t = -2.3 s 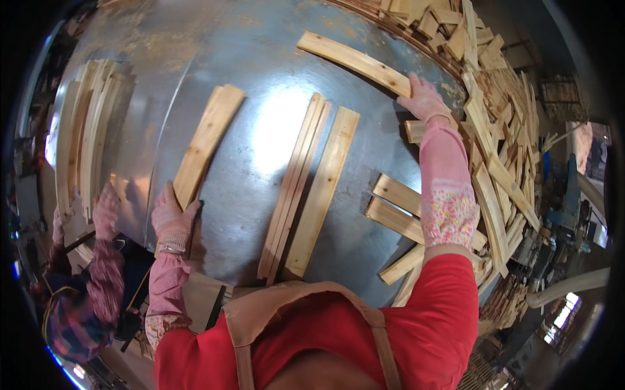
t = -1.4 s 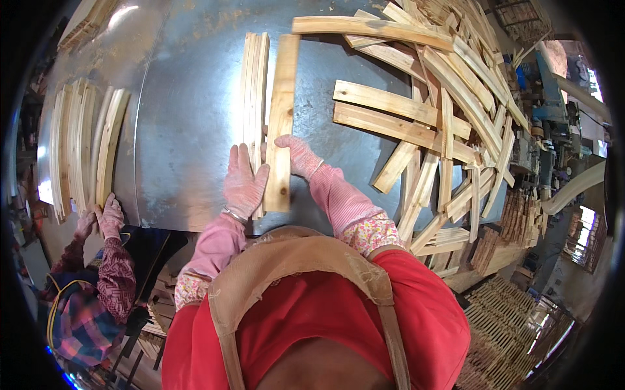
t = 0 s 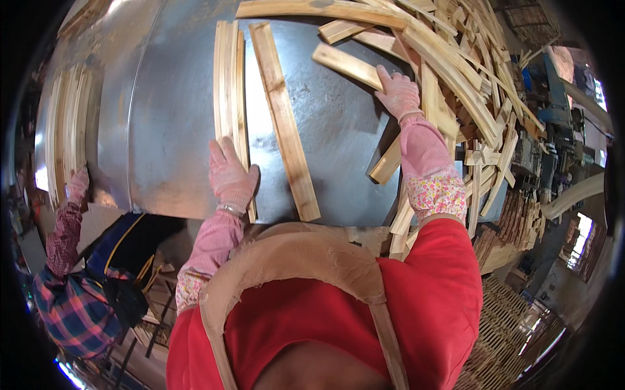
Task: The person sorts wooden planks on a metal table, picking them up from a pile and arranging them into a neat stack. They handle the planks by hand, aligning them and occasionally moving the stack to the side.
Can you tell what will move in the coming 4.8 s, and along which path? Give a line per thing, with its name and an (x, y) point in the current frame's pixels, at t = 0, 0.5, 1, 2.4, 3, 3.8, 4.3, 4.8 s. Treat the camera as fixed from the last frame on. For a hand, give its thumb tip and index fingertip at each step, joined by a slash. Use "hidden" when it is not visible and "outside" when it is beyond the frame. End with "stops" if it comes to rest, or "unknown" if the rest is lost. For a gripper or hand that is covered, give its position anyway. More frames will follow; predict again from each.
bundle of wooden planks: (230, 112) (236, 125) (214, 115) (221, 107) (221, 107) (221, 107) (221, 107) (221, 115)
yellowish wooden plank: (284, 122) (292, 172) hidden hidden hidden hidden hidden hidden
pale wooden plank: (361, 71) (271, 79) hidden hidden hidden hidden hidden hidden
light wooden plank: hidden hidden hidden (367, 104) (308, 96) (276, 63) (176, 94) hidden
tan wooden plank: hidden hidden hidden (373, 18) (373, 18) (335, 36) (345, 30) (255, 117)
left hand: (253, 167)/(223, 140) (250, 166)/(223, 137) (235, 166)/(202, 137) (138, 148)/(171, 139) (176, 150)/(157, 142) (287, 93)/(287, 90) (179, 152)/(180, 148) (195, 144)/(188, 141)
right hand: (378, 94)/(380, 70) (267, 111)/(285, 77) (297, 94)/(307, 79) (247, 152)/(261, 136) (299, 76)/(308, 86) (317, 35)/(315, 47) (344, 48)/(360, 32) (262, 176)/(270, 168)

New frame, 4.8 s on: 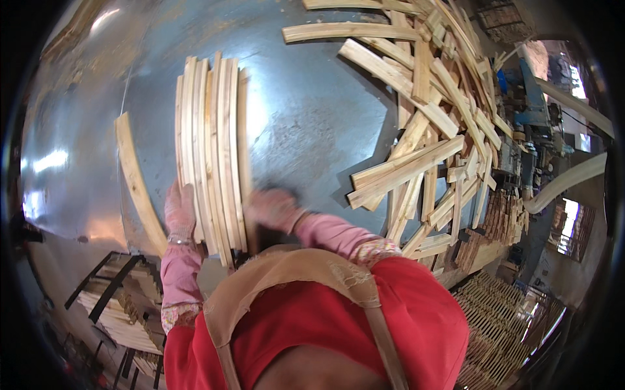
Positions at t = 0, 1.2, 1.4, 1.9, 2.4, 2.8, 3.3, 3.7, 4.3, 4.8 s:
knotty yellow plank: hidden (268, 120) (207, 115) (135, 190) hidden hidden hidden hidden hidden hidden
pale wooden plank: (398, 86) (324, 134) (243, 157) hidden hidden hidden hidden hidden hidden hidden
light wooden plank: (408, 173) (408, 173) (408, 173) (429, 166) (333, 158) (257, 154) hidden hidden hidden hidden
tan wooden plank: hidden hidden hidden (399, 158) (399, 158) (360, 151) hidden hidden hidden hidden
golden wooden plank: hidden hidden hidden hidden hidden hidden (331, 37) (304, 111) (252, 133) (252, 135)
yellowish wooden plank: hidden hidden hidden hidden hidden hidden (430, 97) (430, 97) (356, 96) (271, 131)
yellowish wooden plank: hidden hidden hidden hidden hidden hidden (398, 59) (398, 59) (346, 107) (318, 133)
light wooden plank: hidden hidden hidden hidden hidden hidden hidden (420, 34) (420, 34) (384, 30)
left hand: (186, 186)/(177, 182) (276, 198)/(271, 168) (215, 200)/(210, 172) (168, 201)/(153, 185) (326, 169)/(305, 167) (318, 192)/(303, 168) (242, 188)/(221, 163) (308, 144)/(295, 127) (274, 191)/(256, 166) (282, 171)/(273, 164)
right hand: (256, 213)/(262, 204) (315, 99)/(322, 98) (238, 145)/(250, 132) (390, 183)/(418, 187) (404, 164)/(404, 161) (359, 168)/(355, 162) (321, 62)/(315, 75) (311, 173)/(302, 164) (327, 125)/(328, 130) (390, 57)/(398, 45)

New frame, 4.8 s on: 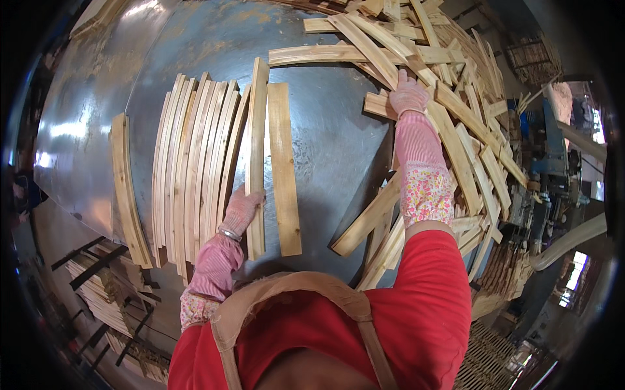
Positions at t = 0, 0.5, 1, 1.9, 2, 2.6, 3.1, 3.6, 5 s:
yellowish wooden plank: (256, 156) (252, 171) (257, 191) hidden hidden hidden hidden hidden hidden
yellowish wooden plank: (283, 168) (283, 168) (293, 186) hidden hidden hidden hidden hidden hidden
light wooden plank: (376, 57) (263, 186) (253, 243) hidden hidden hidden hidden hidden hidden
knotty wooden plank: (371, 214) (371, 214) (371, 214) (371, 216) (362, 225) (262, 190) (239, 199) (239, 199) hidden
long tan plank: hidden hidden hidden hidden hidden (394, 234) (323, 226) (332, 249) hidden
pair of pale planks: hidden hidden hidden (398, 241) (398, 241) (398, 241) (398, 241) (369, 251) hidden
left hand: (260, 197)/(256, 188) (256, 210)/(244, 193) (253, 212)/(261, 201) (301, 232)/(299, 212) (309, 233)/(308, 217) (243, 245)/(240, 226) (316, 245)/(311, 235) (321, 257)/(322, 258) (242, 249)/(231, 222)
right hand: (392, 88)/(403, 76) (270, 202)/(271, 187) (294, 175)/(297, 163) (340, 221)/(360, 207) (334, 225)/(351, 207) (408, 222)/(398, 215) (357, 267)/(389, 262) (342, 265)/(341, 256) (315, 302)/(314, 288)

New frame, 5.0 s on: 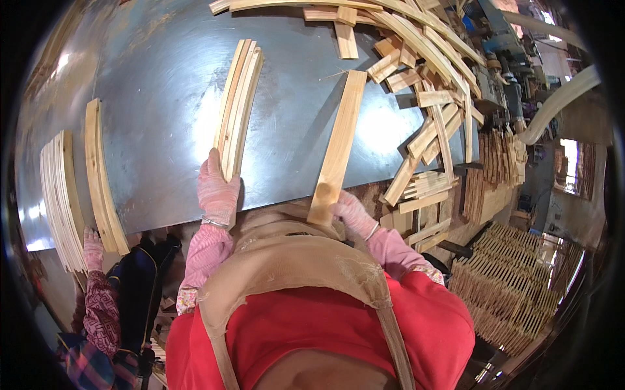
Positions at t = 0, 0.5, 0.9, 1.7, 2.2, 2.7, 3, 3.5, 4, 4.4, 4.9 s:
small bundle of planks: (236, 112) (205, 97) (166, 107) (116, 127) (118, 102) (116, 116) (116, 116) hidden hidden hidden hidden
tan wooden plank: (339, 146) (231, 115) (191, 121) hidden hidden hidden hidden hidden hidden hidden hidden
reddish wooden plank: hidden hidden hidden (279, 5) (312, 55) (279, 74) (244, 80) (228, 79) (213, 86) (176, 89) hidden
light wooden plank: hidden hidden hidden hidden (342, 18) (328, 32) (334, 64) (237, 83) (220, 88) (181, 90) (150, 109)
tan wooden plank: hidden hidden hidden hidden (301, 43) (301, 43) (301, 43) (281, 46) (231, 100) (192, 105) hidden
orange-brown wooden plank: hidden hidden hidden hidden outside outside outside outside outside outside (216, 40)
left hand: (234, 177)/(214, 152) (229, 161)/(207, 143) (167, 161)/(169, 155) (142, 206)/(113, 188) (157, 164)/(132, 141) (270, 102)/(269, 109) (232, 89)/(250, 104) (217, 89)/(239, 104) (201, 105)/(231, 114) (165, 111)/(197, 114) (166, 151)/(144, 153)
right hand: (326, 204)/(320, 193) (239, 166)/(240, 155) (177, 143)/(186, 134) outside (265, 77)/(264, 60) (305, 47)/(324, 36) (336, 84)/(342, 78) (268, 64)/(292, 43) (277, 23)/(267, 34) (253, 14)/(252, 18) (231, 65)/(242, 43)

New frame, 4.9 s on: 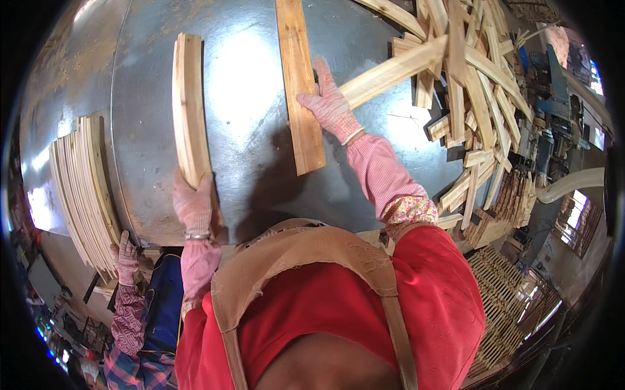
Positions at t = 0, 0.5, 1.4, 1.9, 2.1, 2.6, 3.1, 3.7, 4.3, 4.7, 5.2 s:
light wooden plank: (191, 127) (197, 130) (344, 131) (337, 129) (349, 144) (344, 158) (308, 149) (258, 136) (254, 93) (233, 90) (214, 124)
orange-brown wooden plank: (300, 86) (493, 175) (439, 230) (433, 226) (430, 225) (451, 233) hidden hidden hidden hidden hidden
pinkish wooden plank: hidden hidden (458, 186) (458, 186) (458, 186) (458, 186) (448, 185) (274, 127) hidden hidden hidden
pinkish tan plank: hidden hidden hidden hidden hidden hidden (332, 18) (332, 18) (283, 88) (267, 91) (267, 91)
bark-edged wooden plank: hidden hidden hidden hidden hidden hidden hidden hidden outside outside (375, 69)
golden wooden plank: hidden hidden hidden hidden hidden hidden hidden hidden hidden (363, 18) (342, 99)
left hand: (211, 174)/(181, 169) (206, 175)/(176, 161) (323, 169)/(290, 163) (317, 162)/(289, 149) (332, 167)/(307, 150) (330, 176)/(300, 163) (298, 167)/(288, 158) (238, 161)/(266, 155) (245, 125)/(269, 112) (224, 128)/(259, 117) (213, 159)/(237, 153)
right hand: (299, 93)/(314, 62) (501, 173)/(491, 161) (435, 230)/(430, 229) (431, 226)/(425, 230) (427, 228)/(423, 228) (464, 230)/(467, 229) (447, 225)/(461, 214) (295, 112)/(298, 94) (285, 74)/(286, 61) outside (355, 126)/(370, 102)

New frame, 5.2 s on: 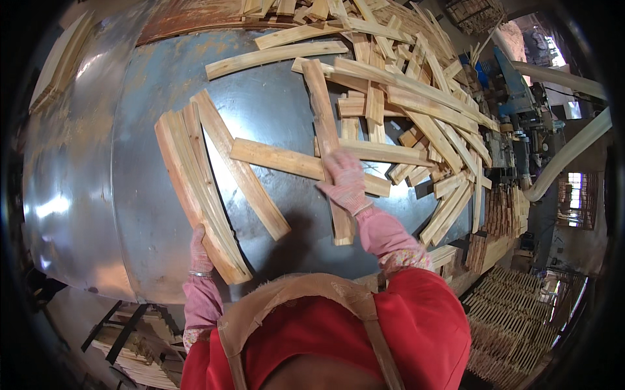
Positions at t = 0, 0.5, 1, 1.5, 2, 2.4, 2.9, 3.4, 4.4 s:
light wooden plank: (198, 195) (166, 198) (169, 196) (169, 201) (168, 190) (170, 192) (173, 192) stops
pinkish tan plank: (240, 166) (240, 166) (240, 166) (240, 166) (240, 166) (199, 200) (189, 197) hidden hidden
bark-edged wooden plank: (327, 132) (317, 148) (246, 89) hidden hidden hidden hidden hidden hidden
golden wooden plank: (308, 166) (308, 166) (308, 166) (308, 166) (308, 166) (308, 166) (308, 166) (308, 166) (187, 199)
brown wooden plank: hidden hidden (260, 80) (262, 87) (183, 173) (182, 176) (180, 171) (182, 167) (178, 174)
knotty curved plank: hidden hidden hidden hidden (411, 97) (411, 97) (323, 82) (325, 83) (328, 83)
left hand: (199, 225)/(220, 220) (188, 251)/(159, 247) (191, 255)/(160, 248) (193, 257)/(161, 251) (195, 251)/(163, 235) (199, 249)/(164, 234) (199, 256)/(168, 241) (200, 258)/(174, 241) (205, 249)/(172, 232)
right hand: (317, 186)/(328, 162) (321, 225)/(340, 195) (293, 162)/(299, 116) (295, 100)/(297, 79) (223, 226)/(222, 199) (216, 251)/(218, 231) (285, 90)/(289, 96) (275, 137)/(279, 111) (363, 160)/(361, 138)

